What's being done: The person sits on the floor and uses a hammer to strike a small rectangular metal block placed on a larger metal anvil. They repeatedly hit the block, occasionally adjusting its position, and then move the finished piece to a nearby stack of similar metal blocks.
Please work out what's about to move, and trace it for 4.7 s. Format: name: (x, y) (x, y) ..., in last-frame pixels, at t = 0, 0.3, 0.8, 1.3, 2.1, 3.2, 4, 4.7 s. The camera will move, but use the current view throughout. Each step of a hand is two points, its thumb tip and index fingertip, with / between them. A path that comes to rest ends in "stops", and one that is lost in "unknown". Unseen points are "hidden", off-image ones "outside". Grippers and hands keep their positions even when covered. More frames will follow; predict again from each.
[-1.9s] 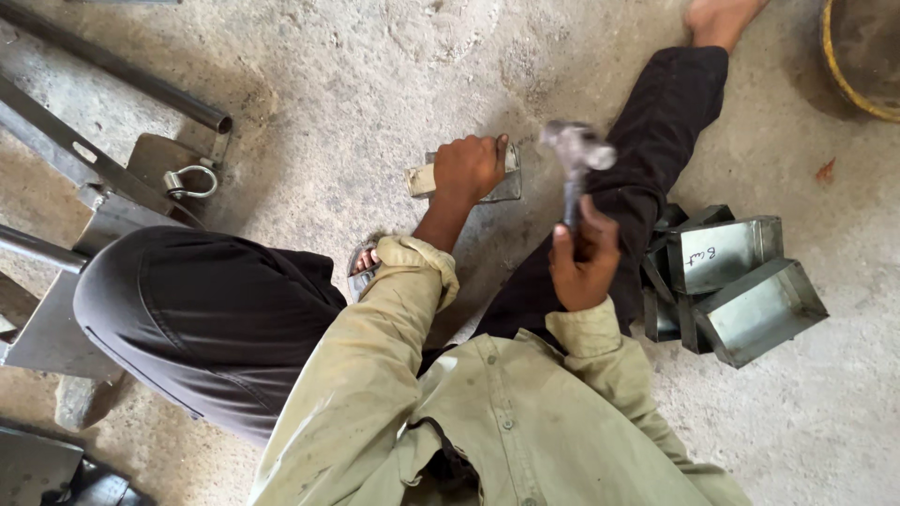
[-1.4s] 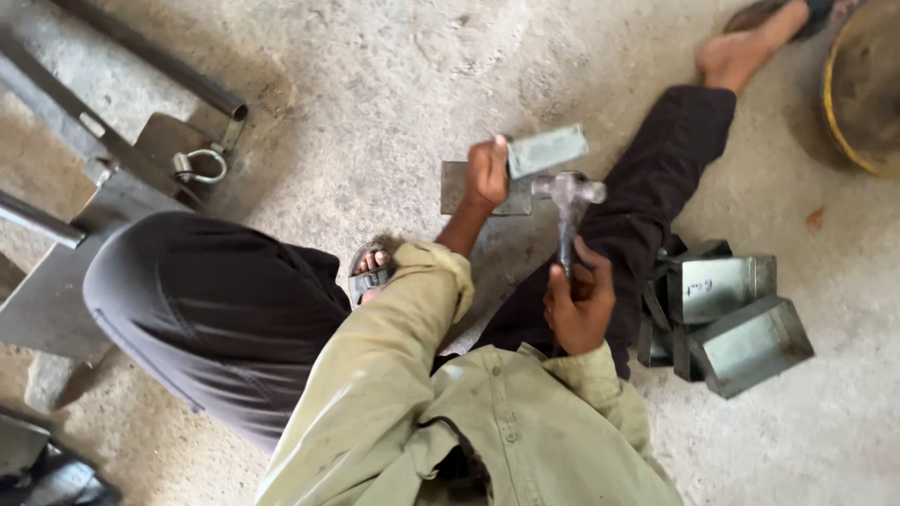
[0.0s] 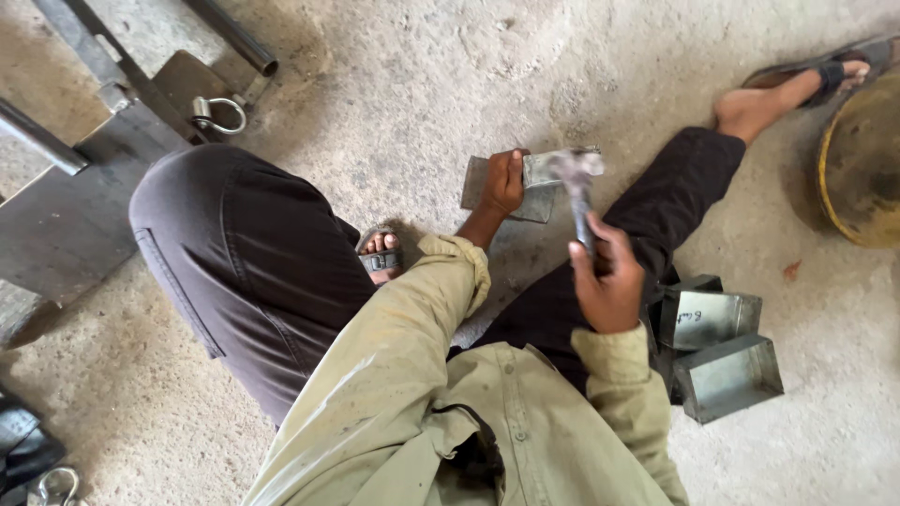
ball-peen hammer: (578, 194) (596, 209) (556, 211) (557, 208) (558, 209) (552, 209) (484, 208) (487, 214)
small rectangular sheet-metal tray: (554, 167) (480, 138) (386, 149) (429, 167) (417, 181) (466, 156) (482, 152) (482, 158)
left hand: (522, 145)/(533, 153) (528, 130)/(526, 124) (390, 107)/(385, 104) (433, 149)/(431, 122) (455, 197)/(454, 183) (471, 147)/(458, 125) (482, 153)/(473, 128) (483, 158)/(475, 135)
right hand: (573, 242)/(588, 213) (576, 244)/(590, 227) (547, 243)/(556, 229) (549, 242)/(559, 226) (549, 240)/(559, 225) (540, 240)/(553, 218) (491, 237)/(491, 228) (494, 239)/(500, 227)

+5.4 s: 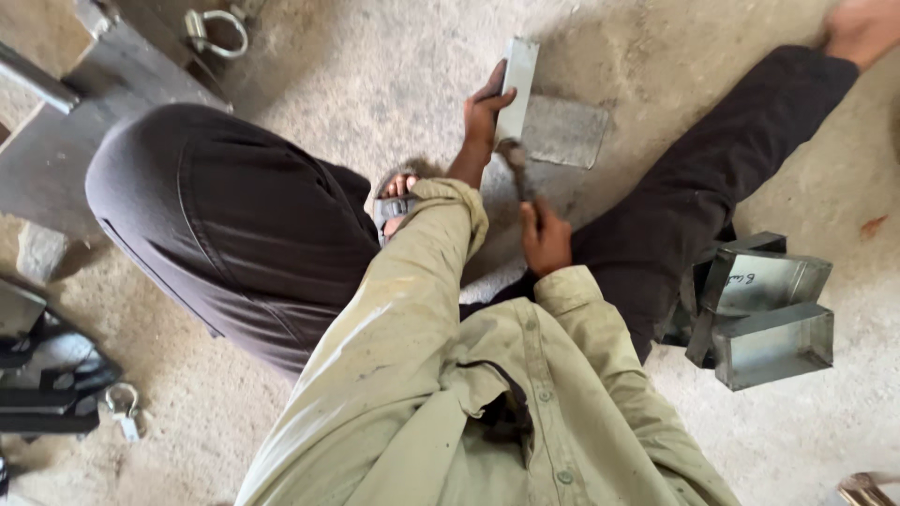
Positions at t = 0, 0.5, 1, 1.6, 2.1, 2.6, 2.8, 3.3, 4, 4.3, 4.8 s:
ball-peen hammer: (517, 170) (522, 171) (546, 174) (535, 168) (541, 159) (576, 161) (573, 159) (574, 153) (539, 169) (544, 159) (539, 168)
small rectangular sheet-metal tray: (515, 93) (510, 104) (505, 103) (489, 93) (393, 60) (480, 79) (485, 79) (531, 55) hidden hidden hidden
left hand: (512, 101)/(505, 73) (510, 99)/(499, 69) (506, 100)/(494, 67) (507, 93)/(475, 37) (393, 58)/(327, 38) (461, 108)/(417, 100) (442, 92)/(415, 92) (509, 38)/outside (638, 117)/(626, 107) (629, 120)/(621, 106) (631, 111)/(624, 90)
right hand: (526, 209)/(529, 197) (525, 205)/(530, 191) (539, 213)/(536, 204) (535, 200)/(525, 193) (543, 191)/(527, 186) (568, 191)/(557, 180) (565, 189)/(556, 176) (563, 188)/(554, 177) (541, 186)/(546, 171) stops

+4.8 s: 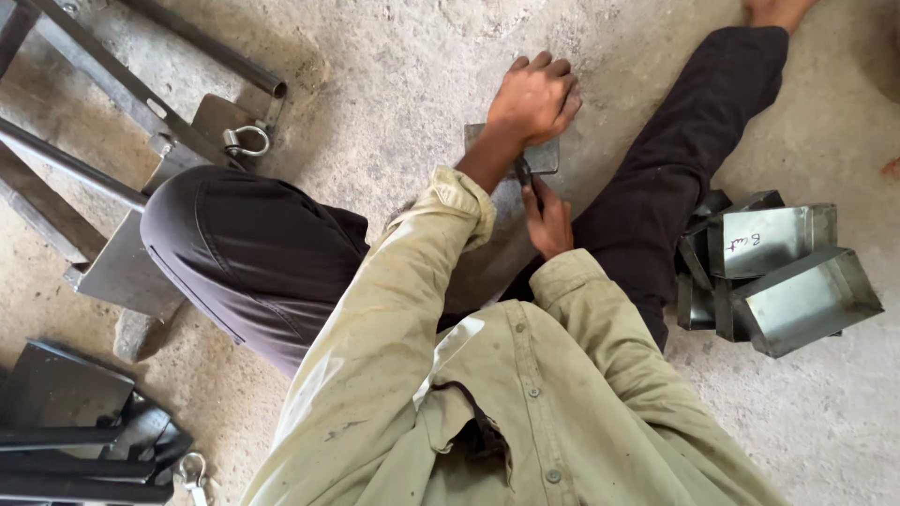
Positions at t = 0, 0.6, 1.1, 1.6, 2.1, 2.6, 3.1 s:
ball-peen hammer: (523, 170) (541, 150) (569, 160) (567, 155) (574, 158) (544, 157) (551, 166)
small rectangular sheet-metal tray: hidden (509, 101) (471, 139) (483, 132) (487, 132) (479, 140) hidden
left hand: (575, 96)/(567, 82) (507, 84)/(511, 59) (435, 137)/(436, 125) (451, 116)/(445, 110) (454, 110)/(446, 97) (449, 138)/(434, 107) (418, 71)/(409, 51)
right hand: (528, 184)/(532, 175) (547, 181)/(546, 173) (572, 182)/(556, 179) (570, 177)/(554, 175) (575, 178)/(559, 179) (533, 192)/(535, 181) (555, 204)/(562, 189)

